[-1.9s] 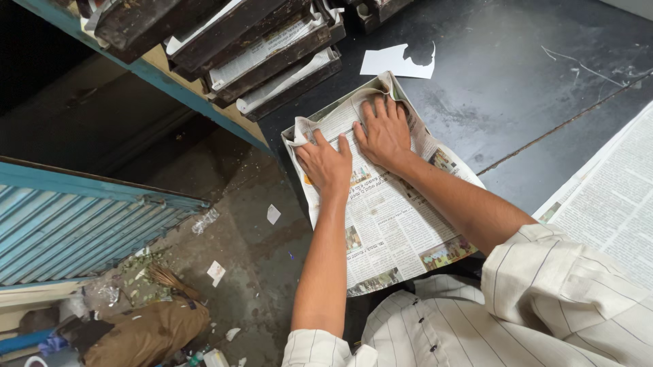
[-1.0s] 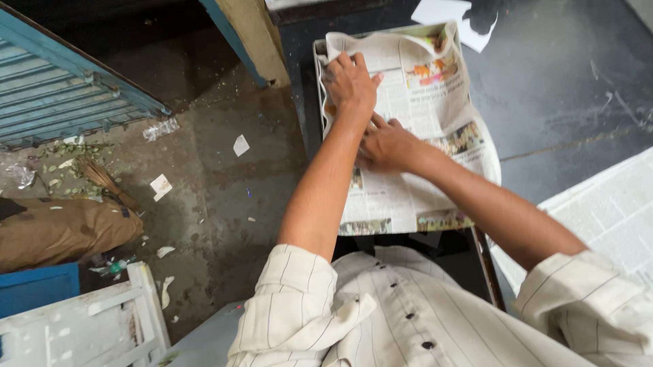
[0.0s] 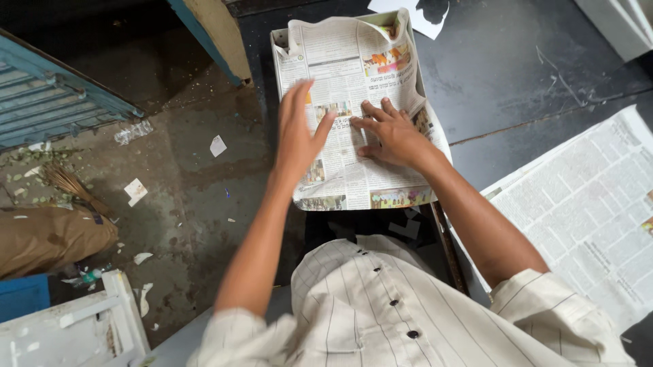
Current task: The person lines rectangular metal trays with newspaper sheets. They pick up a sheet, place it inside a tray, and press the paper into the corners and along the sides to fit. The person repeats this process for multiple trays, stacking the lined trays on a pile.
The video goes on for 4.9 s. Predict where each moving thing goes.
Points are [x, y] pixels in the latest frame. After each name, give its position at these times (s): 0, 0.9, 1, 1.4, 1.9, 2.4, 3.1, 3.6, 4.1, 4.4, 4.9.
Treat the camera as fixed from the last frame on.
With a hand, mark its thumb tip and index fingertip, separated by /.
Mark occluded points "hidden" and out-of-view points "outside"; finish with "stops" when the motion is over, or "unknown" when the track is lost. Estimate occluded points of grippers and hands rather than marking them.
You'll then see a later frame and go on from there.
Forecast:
rectangular metal tray: [354, 110] [342, 123] [336, 127] [339, 127] [340, 124] [341, 124] [349, 126] [339, 130] [349, 117] [350, 117] [350, 111]
newspaper sheet: [357, 114] [345, 129] [339, 132] [341, 130] [344, 128] [344, 131] [350, 136] [346, 136] [351, 116] [351, 115] [350, 107]
left hand: [336, 110]/[312, 78] [293, 208]/[281, 207] [293, 211]/[281, 209] [294, 207]/[285, 196] [356, 117]/[335, 94] [331, 133]/[322, 99] [349, 119]/[326, 94] [337, 125]/[332, 95] [340, 133]/[333, 91] [338, 129]/[335, 92] [338, 114]/[329, 84]
right hand: [356, 156]/[351, 120] [356, 166]/[348, 130] [356, 167]/[347, 131] [352, 166]/[346, 131] [351, 164]/[349, 135] [423, 140]/[426, 133] [446, 156]/[453, 149] [353, 126]/[356, 121] [341, 170]/[337, 170] [344, 171]/[351, 167] [351, 94]/[360, 74]

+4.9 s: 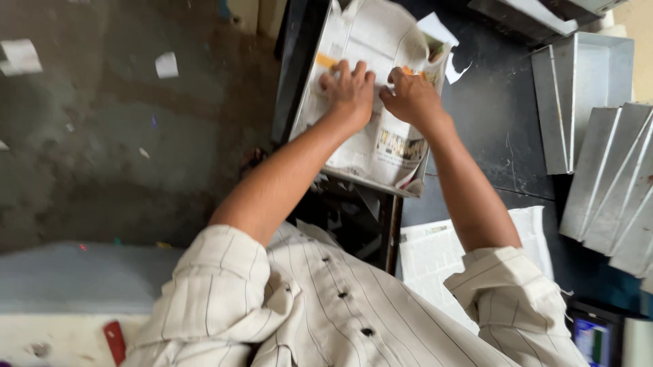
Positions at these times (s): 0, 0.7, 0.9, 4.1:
rectangular metal tray: [369, 107] [372, 113] [372, 121] [385, 141]
newspaper sheet: [371, 104] [372, 113] [372, 121] [385, 141]
left hand: [359, 103]/[365, 72] [363, 100]/[355, 17] [361, 105]/[354, 23] [365, 108]/[371, 44]
right hand: [382, 92]/[395, 81] [375, 90]/[421, 57] [376, 95]/[422, 63] [316, 215]/[321, 200]

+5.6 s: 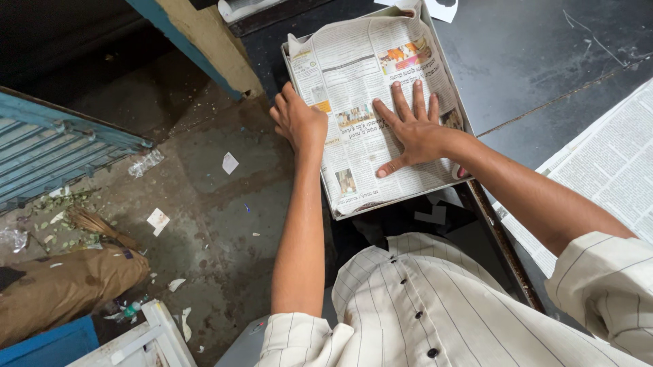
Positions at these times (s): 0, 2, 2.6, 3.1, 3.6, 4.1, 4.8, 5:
rectangular metal tray: [375, 110] [397, 158] [406, 172] [393, 150] [374, 128] [353, 124] [359, 122] [359, 121]
newspaper sheet: [373, 110] [390, 159] [406, 170] [393, 150] [374, 128] [351, 125] [359, 122] [359, 121]
right hand: [382, 179]/[378, 102] [407, 174]/[426, 164] [357, 218]/[338, 213] [375, 233]/[384, 234] [416, 209]/[460, 184] [374, 193]/[421, 180] [363, 117]/[361, 42] [364, 118]/[373, 38]

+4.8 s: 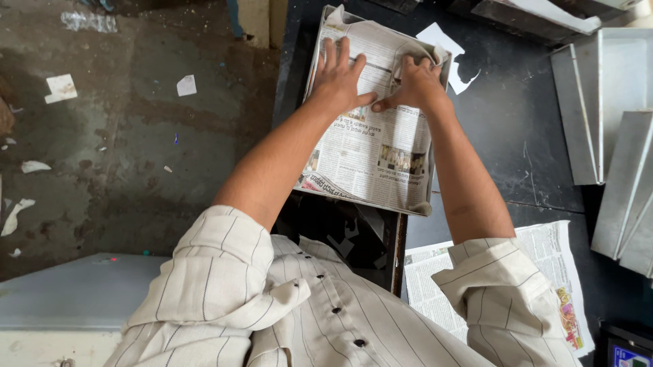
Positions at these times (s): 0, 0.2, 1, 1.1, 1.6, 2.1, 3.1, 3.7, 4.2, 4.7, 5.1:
rectangular metal tray: [369, 117] [371, 116] [372, 127] [375, 121] [376, 111] [378, 114] [382, 122] [399, 119] stops
newspaper sheet: [369, 117] [371, 116] [372, 127] [375, 121] [376, 111] [378, 114] [382, 122] [399, 119] stops
left hand: [374, 100]/[361, 53] [370, 102]/[358, 38] [367, 110]/[357, 36] [367, 107]/[358, 33] [375, 103]/[355, 38] [375, 110]/[355, 41] [382, 109]/[360, 73] [385, 107]/[368, 52] [393, 109]/[378, 39] [398, 105]/[376, 39] [398, 108]/[374, 30]
right hand: [376, 115]/[410, 60] [377, 117]/[419, 64] [378, 118]/[417, 64] [379, 116]/[418, 62] [376, 115]/[410, 63] [380, 119]/[409, 71] [334, 158]/[325, 139] [331, 175]/[311, 176] [394, 157]/[410, 156] [414, 99]/[447, 66] [402, 112]/[447, 71]

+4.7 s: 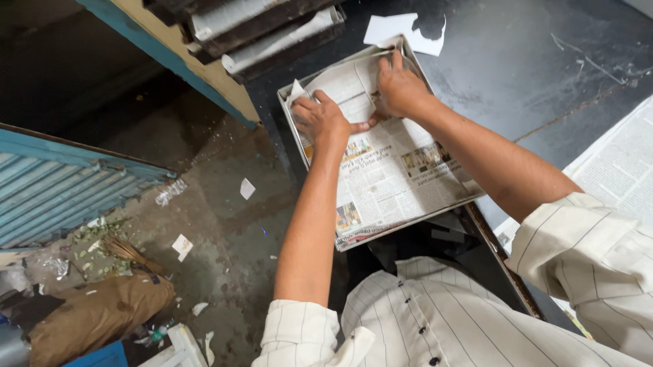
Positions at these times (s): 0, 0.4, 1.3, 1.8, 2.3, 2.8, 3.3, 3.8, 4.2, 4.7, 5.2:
rectangular metal tray: [375, 143] [375, 140] [372, 143] [371, 141] [370, 142] [373, 132] [355, 157] [358, 148] [370, 133] [379, 136] [387, 120]
newspaper sheet: [375, 143] [375, 140] [373, 143] [372, 141] [371, 142] [373, 133] [352, 159] [355, 150] [370, 134] [377, 138] [383, 116]
left hand: [369, 128]/[313, 96] [370, 130]/[306, 93] [369, 127]/[301, 92] [367, 128]/[300, 98] [365, 130]/[304, 98] [370, 119]/[302, 86] unknown
right hand: [380, 109]/[386, 62] [376, 130]/[390, 66] [383, 108]/[391, 51] [372, 125]/[389, 55] [367, 129]/[382, 64] [407, 206]/[379, 145] [327, 223]/[311, 201] [326, 264]/[324, 255] [381, 180]/[377, 158] [430, 123]/[447, 91] [452, 111]/[477, 72]

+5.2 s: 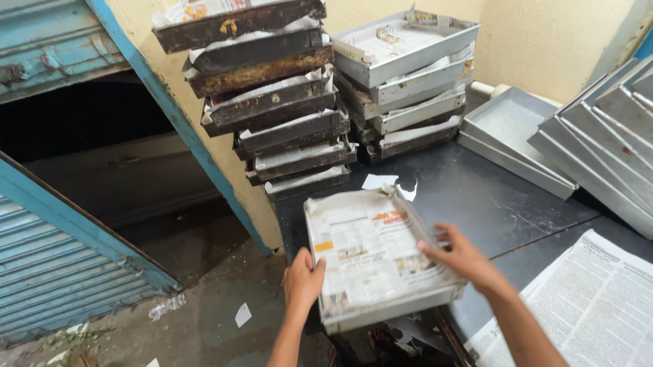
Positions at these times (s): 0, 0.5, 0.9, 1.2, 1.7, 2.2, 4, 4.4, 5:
rectangular metal tray: [377, 255] [449, 133] [440, 94] [450, 51] [412, 13] [387, 55] [387, 55] [387, 55] hidden
newspaper sheet: [374, 251] [447, 135] [438, 97] [443, 48] [400, 8] [384, 38] [384, 38] [384, 38] hidden
rectangular metal tray: hidden hidden hidden hidden hidden outside hidden outside [415, 251]
left hand: [324, 257]/[308, 265] [385, 133]/[360, 142] [380, 97]/[351, 109] [375, 63]/[350, 75] [387, 240]/[373, 230] [382, 256]/[372, 248] outside outside [357, 264]/[348, 258]
right hand: [420, 247]/[436, 228] [425, 262]/[459, 217] [442, 198]/[442, 183] [461, 139]/[459, 121] [424, 52]/[415, 26] [419, 69]/[412, 31] unknown

